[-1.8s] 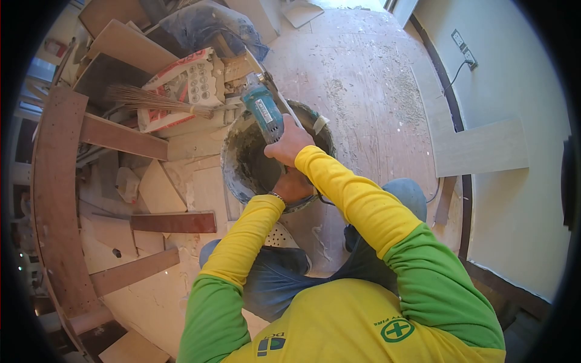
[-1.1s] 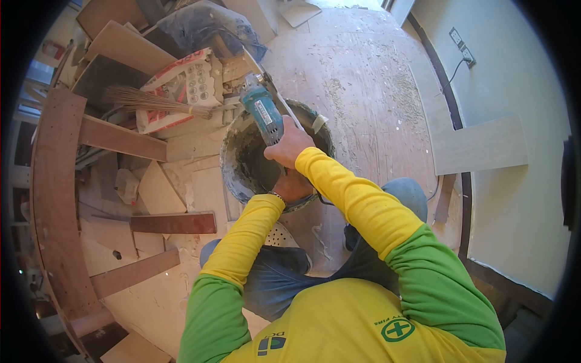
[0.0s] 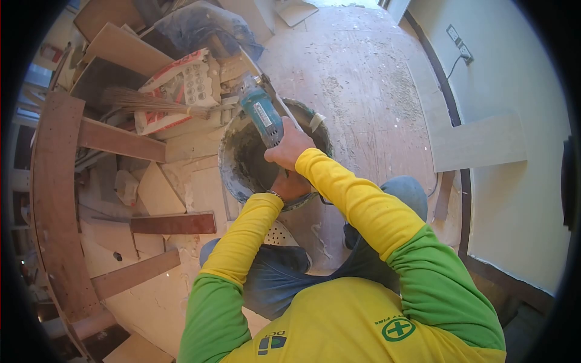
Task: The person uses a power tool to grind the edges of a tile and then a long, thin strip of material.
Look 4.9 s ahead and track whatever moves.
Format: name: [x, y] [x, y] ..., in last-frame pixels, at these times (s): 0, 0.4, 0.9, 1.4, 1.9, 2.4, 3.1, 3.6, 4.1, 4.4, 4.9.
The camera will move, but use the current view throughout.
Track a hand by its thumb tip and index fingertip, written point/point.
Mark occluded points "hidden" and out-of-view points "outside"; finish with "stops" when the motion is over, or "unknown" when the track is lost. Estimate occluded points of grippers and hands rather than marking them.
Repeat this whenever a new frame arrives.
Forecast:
left hand: [313, 180]/[313, 160] [317, 181]/[314, 157] [313, 182]/[315, 162] [314, 180]/[313, 158] [314, 183]/[315, 163] [281, 153]/[309, 154] [303, 175]/[302, 153] [317, 184]/[314, 158] [313, 174]/[308, 154] [298, 165]/[304, 152] [310, 184]/[300, 151]
right hand: [271, 152]/[288, 117] [270, 153]/[288, 117] [274, 154]/[291, 118] [274, 155]/[292, 119] [275, 154]/[291, 119] [276, 157]/[293, 121] [279, 161]/[295, 126] [273, 152]/[289, 120] [276, 158]/[292, 123] [278, 160]/[293, 125] [279, 161]/[294, 125]

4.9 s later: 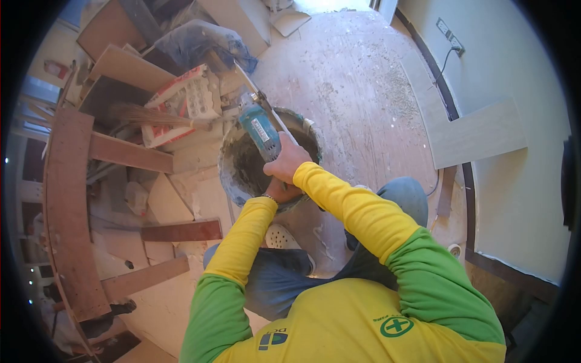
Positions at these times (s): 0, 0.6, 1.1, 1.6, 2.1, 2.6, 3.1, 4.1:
teal angle grinder: [260, 128] [182, 151] [166, 161] [172, 175] [217, 179] [195, 208] [204, 189] [232, 124]
thin pale tile: [278, 120] [280, 132] stops
left hand: [304, 187]/[293, 156] [251, 186]/[243, 169] [226, 255]/[218, 247] [213, 235]/[210, 226] [221, 173]/[230, 166] [187, 190]/[203, 184] [190, 189]/[208, 179] [232, 125]/[251, 121]
right hand: [269, 166]/[283, 132] [222, 198]/[219, 145] [208, 210]/[199, 161] [210, 222]/[196, 177] [243, 221]/[234, 177] [235, 246]/[226, 192] [221, 258]/[202, 204] [256, 165]/[265, 125]

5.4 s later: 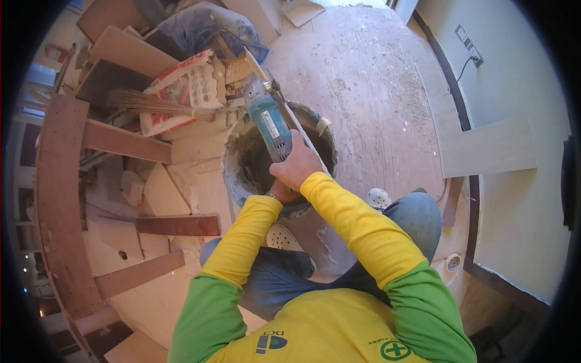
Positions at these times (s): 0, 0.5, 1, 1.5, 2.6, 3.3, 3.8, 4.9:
teal angle grinder: [270, 123] [269, 125] [271, 127] [271, 128] [278, 144] [288, 143] [283, 143] [283, 143]
thin pale tile: [290, 113] [289, 112] [290, 112] [291, 113] [294, 125] stops
left hand: [309, 184]/[303, 156] [310, 184]/[304, 156] [307, 186]/[307, 160] [306, 183]/[308, 161] [310, 155]/[318, 144] [305, 184]/[310, 170] [307, 187]/[312, 171] [307, 189]/[310, 171]
right hand: [277, 163]/[297, 129] [278, 167]/[298, 130] [282, 169]/[300, 132] [282, 169]/[301, 131] [291, 196]/[310, 147] [298, 190]/[316, 149] [293, 186]/[309, 148] [293, 186]/[310, 145]

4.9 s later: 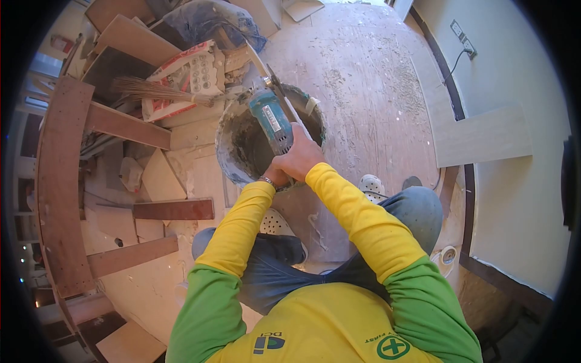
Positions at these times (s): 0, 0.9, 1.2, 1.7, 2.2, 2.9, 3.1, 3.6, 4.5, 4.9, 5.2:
teal angle grinder: [271, 118] [271, 119] [272, 120] [273, 122] [273, 122] [274, 124] [274, 123] [273, 122] [276, 127] [277, 128] [278, 131]
right hand: [280, 157]/[298, 122] [280, 160]/[298, 123] [280, 160]/[299, 124] [278, 163]/[299, 126] [278, 162]/[299, 126] [284, 164]/[300, 128] [282, 164]/[300, 128] [279, 163]/[299, 128] [286, 167]/[302, 130] stops

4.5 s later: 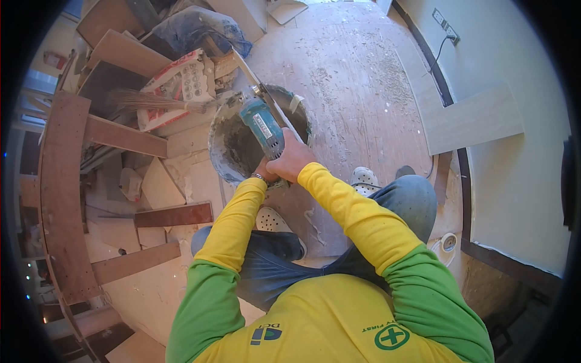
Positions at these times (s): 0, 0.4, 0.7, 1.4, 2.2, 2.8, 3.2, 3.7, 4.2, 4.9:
teal angle grinder: [262, 125] [264, 126] [264, 129] [261, 124] [266, 132] [264, 128] [267, 135] [269, 139] [266, 131] [272, 144]
right hand: [274, 162]/[288, 127] [274, 164]/[288, 128] [275, 166]/[290, 130] [267, 163]/[287, 128] [278, 171]/[291, 135] [270, 167]/[291, 131] [279, 172]/[292, 139] [282, 177]/[294, 143] [276, 170]/[290, 137] [286, 182]/[296, 149]

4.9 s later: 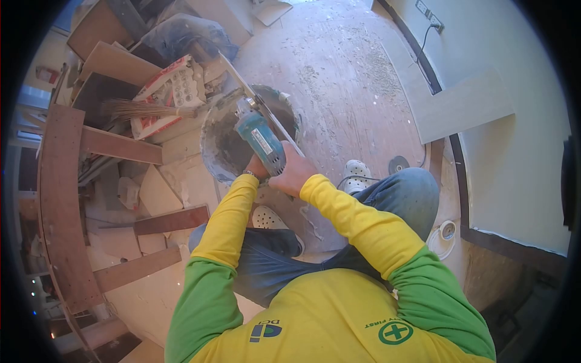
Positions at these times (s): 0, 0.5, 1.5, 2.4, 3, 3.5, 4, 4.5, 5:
teal angle grinder: [260, 140] [253, 129] [263, 143] [264, 144] [263, 143] [263, 143] [267, 149] [265, 143] [259, 138]
right hand: [275, 176]/[283, 143] [264, 166]/[277, 133] [278, 181]/[286, 148] [279, 182]/[288, 147] [277, 182]/[287, 146] [277, 180]/[287, 147] [282, 187]/[292, 150] [279, 180]/[288, 149] [272, 176]/[284, 143]

